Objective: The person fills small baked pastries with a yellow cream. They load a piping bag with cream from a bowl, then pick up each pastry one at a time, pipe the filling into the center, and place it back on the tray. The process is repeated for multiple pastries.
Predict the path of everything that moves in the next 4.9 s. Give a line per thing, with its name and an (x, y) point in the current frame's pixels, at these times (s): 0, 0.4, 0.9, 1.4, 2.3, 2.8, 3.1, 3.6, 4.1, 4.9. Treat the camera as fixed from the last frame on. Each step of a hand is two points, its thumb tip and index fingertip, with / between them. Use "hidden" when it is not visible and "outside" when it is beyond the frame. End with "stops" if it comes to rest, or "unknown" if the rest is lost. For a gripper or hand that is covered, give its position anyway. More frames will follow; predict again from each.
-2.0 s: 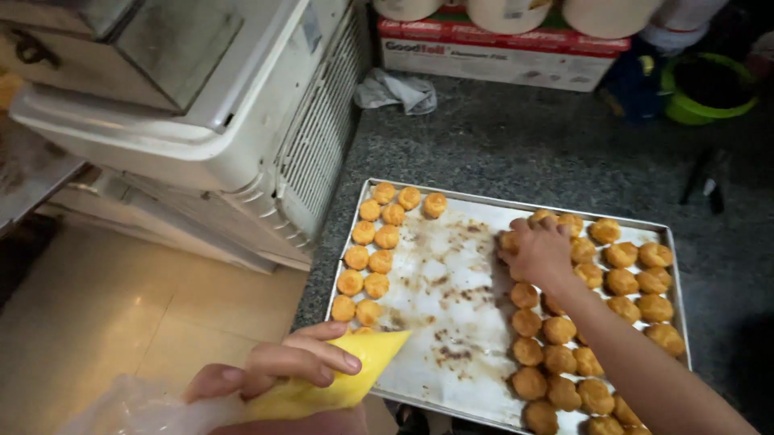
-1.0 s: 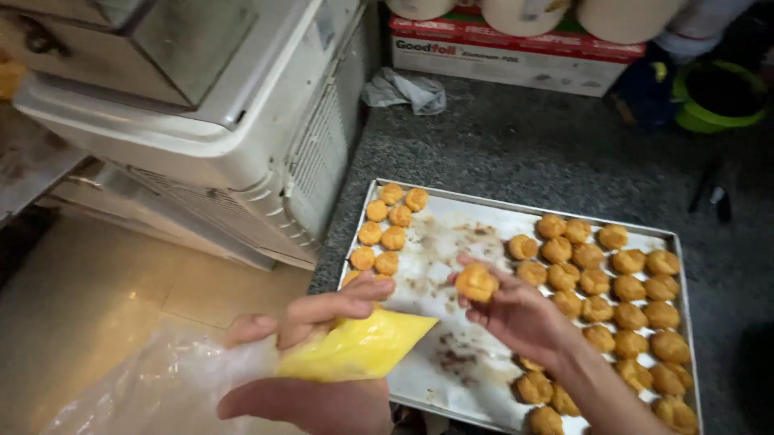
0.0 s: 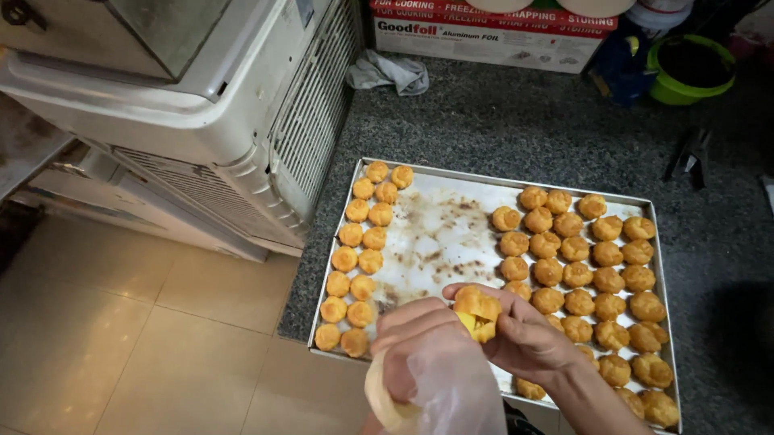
clear piping bag with yellow cream: (429, 369) (438, 377) (421, 377) (331, 327) (293, 286) (310, 292) (319, 291) (433, 268) (640, 319) outside
small golden pastry: (476, 311) (484, 318) (484, 312) (499, 208) (506, 195) stops
left hand: (400, 358)/(388, 334) (406, 346)/(393, 343) (405, 345)/(394, 337) (274, 340)/(313, 304) (213, 296)/(256, 256) (233, 298)/(276, 258) (275, 300)/(342, 260) (406, 256)/(457, 244) (640, 291)/(639, 283) outside
right hand: (502, 323)/(446, 296) (505, 326)/(450, 297) (507, 322)/(452, 291) (486, 218)/(500, 202) (423, 280)/(415, 270) (427, 298)/(425, 298) (419, 316)/(418, 325) (555, 338)/(520, 332) outside outside

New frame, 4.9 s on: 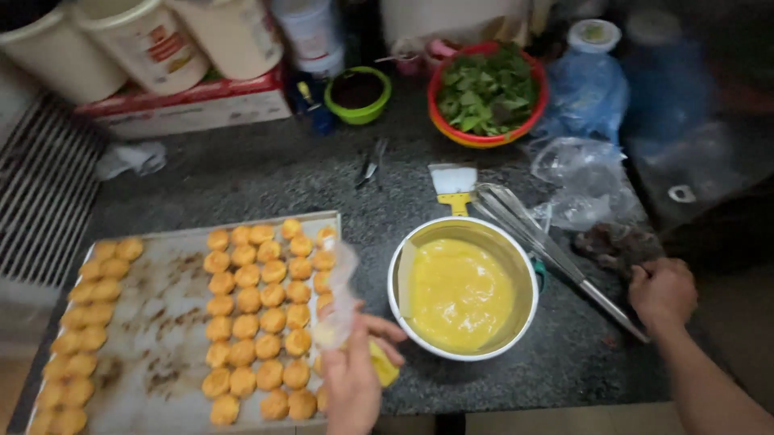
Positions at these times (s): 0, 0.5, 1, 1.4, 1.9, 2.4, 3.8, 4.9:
clear piping bag with yellow cream: (351, 332) (459, 388) outside outside outside outside outside outside
left hand: (355, 316)/(386, 324) outside/(441, 344) outside outside outside outside outside outside
right hand: (637, 267)/(642, 270) (484, 405)/(429, 349) outside outside outside/(368, 406) outside outside outside

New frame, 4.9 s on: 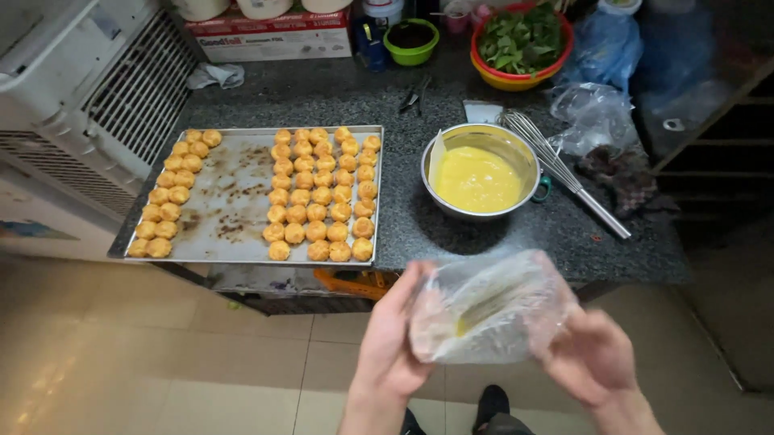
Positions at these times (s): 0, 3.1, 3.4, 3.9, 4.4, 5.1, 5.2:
clear piping bag with yellow cream: (486, 311) (608, 151) (628, 136) (631, 159) (626, 165) (614, 176) (614, 174)
white plastic dough scraper: (435, 157) (435, 157) (435, 157) (440, 151) (500, 163) (491, 162) (481, 140)
left hand: (419, 263)/(436, 280) (513, 185)/(521, 198) (483, 159)/(466, 171) (448, 161)/(452, 166) (486, 164)/(489, 167) (466, 162)/(479, 156) (456, 143)/(468, 137)
right hand: (565, 318)/(538, 259) (684, 137)/(677, 127) (636, 124)/(631, 115) (598, 154)/(599, 136) (589, 159)/(586, 142) (581, 169)/(582, 150) (579, 166)/(579, 149)

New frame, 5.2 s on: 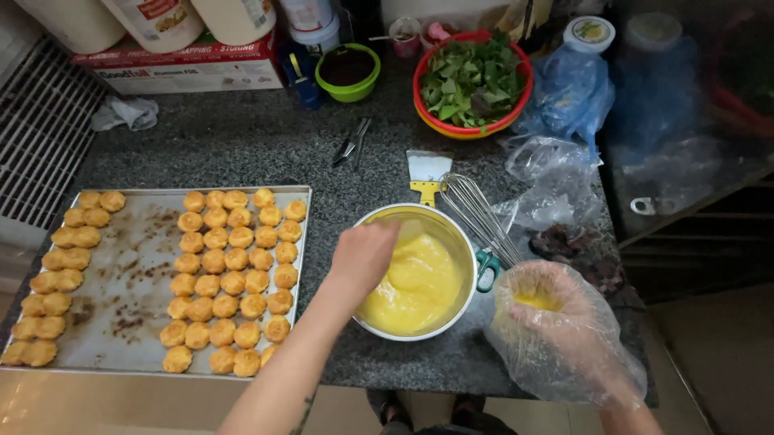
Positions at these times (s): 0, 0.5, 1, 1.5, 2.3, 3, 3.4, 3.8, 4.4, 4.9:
clear piping bag with yellow cream: (550, 324) (549, 333) (551, 335) (550, 331) (529, 315) (552, 326) (540, 326) stops
white plastic dough scraper: (408, 232) (426, 253) (428, 277) (438, 266) (501, 242) (437, 252) (421, 255) (414, 241) (428, 282) (432, 276)
left hand: (376, 240)/(392, 228) (399, 271)/(411, 269) (407, 273)/(420, 271) (421, 263)/(434, 252) (436, 259)/(456, 240) (423, 268)/(422, 274) (405, 266)/(413, 262) (388, 255)/(395, 249) (410, 278)/(425, 274) (421, 273)/(427, 270)
right hand: (509, 308)/(513, 276) (509, 317)/(512, 285) (514, 317)/(514, 289) (509, 315)/(512, 286) (484, 300)/(500, 263) (516, 312)/(527, 275) (507, 313)/(517, 276) (509, 314)/(517, 277) (514, 314)/(524, 282) (515, 314)/(525, 283)

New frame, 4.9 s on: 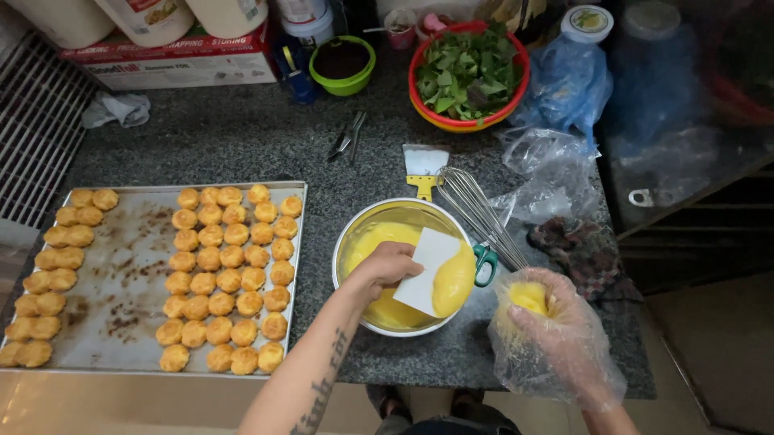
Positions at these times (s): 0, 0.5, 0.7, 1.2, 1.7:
clear piping bag with yellow cream: (542, 324) (533, 336) (529, 336) (539, 314) (547, 316)
white plastic dough scraper: (429, 272) (542, 296) (551, 294) (401, 226) (426, 277)
left hand: (419, 269)/(425, 266) (481, 291)/(508, 284) (485, 289)/(506, 278) (382, 239)/(393, 234) (397, 270)/(415, 262)
right hand: (514, 310)/(523, 278) (478, 302)/(505, 262) (473, 301)/(499, 257) (501, 297)/(521, 257) (512, 299)/(536, 261)

